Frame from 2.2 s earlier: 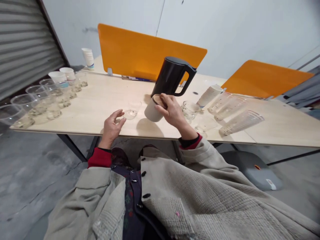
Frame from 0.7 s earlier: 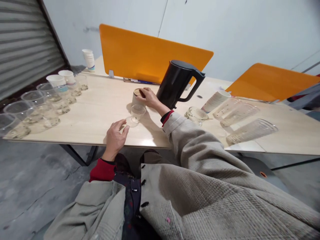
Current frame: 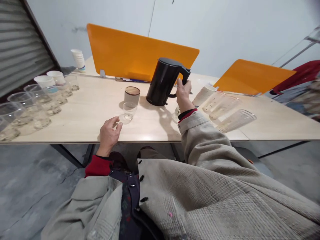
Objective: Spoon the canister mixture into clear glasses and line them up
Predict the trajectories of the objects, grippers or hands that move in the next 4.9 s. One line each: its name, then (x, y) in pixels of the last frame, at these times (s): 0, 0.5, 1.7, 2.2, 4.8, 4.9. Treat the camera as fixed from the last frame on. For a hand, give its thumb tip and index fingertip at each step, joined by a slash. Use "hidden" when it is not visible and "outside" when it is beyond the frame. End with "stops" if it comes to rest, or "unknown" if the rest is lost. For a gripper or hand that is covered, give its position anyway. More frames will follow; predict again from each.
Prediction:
black electric kettle: (164, 82) (168, 92) (169, 112) (165, 111) (159, 109) (159, 109)
left hand: (121, 123)/(120, 118) (122, 123)/(120, 118) (170, 135)/(155, 117) (167, 132)/(157, 120) (164, 127)/(155, 119) (164, 127)/(155, 119)
right hand: (179, 78)/(180, 80) (183, 82)/(179, 89) (187, 79)/(197, 89) (171, 75)/(182, 80) (159, 76)/(172, 79) (160, 75)/(174, 80)

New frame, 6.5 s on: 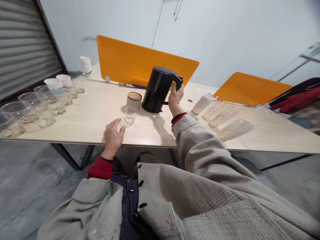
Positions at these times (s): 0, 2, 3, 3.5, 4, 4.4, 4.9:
right hand: (174, 79)/(174, 85) (142, 112)/(135, 114) (142, 124)/(140, 117) stops

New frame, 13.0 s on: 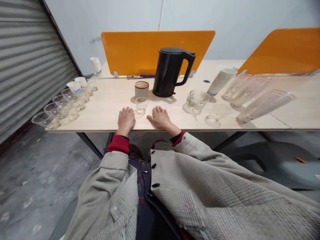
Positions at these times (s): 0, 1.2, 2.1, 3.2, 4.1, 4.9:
right hand: (148, 116)/(153, 110) (148, 116)/(153, 110) (148, 116)/(153, 110) (148, 116)/(153, 109) (147, 116)/(154, 108) (207, 94)/(218, 85)

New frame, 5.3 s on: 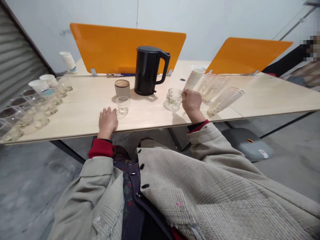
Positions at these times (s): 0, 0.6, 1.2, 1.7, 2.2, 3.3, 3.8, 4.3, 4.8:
small gold spoon: hidden (142, 93) (125, 104) (125, 102) (128, 99) (178, 95) hidden hidden hidden
right hand: (183, 93)/(181, 95) (154, 81)/(154, 89) (128, 93)/(130, 99) (128, 92)/(129, 98) (132, 89)/(132, 95) (180, 90)/(181, 92) (128, 113)/(135, 103) (122, 115)/(132, 106) (122, 115)/(131, 105)

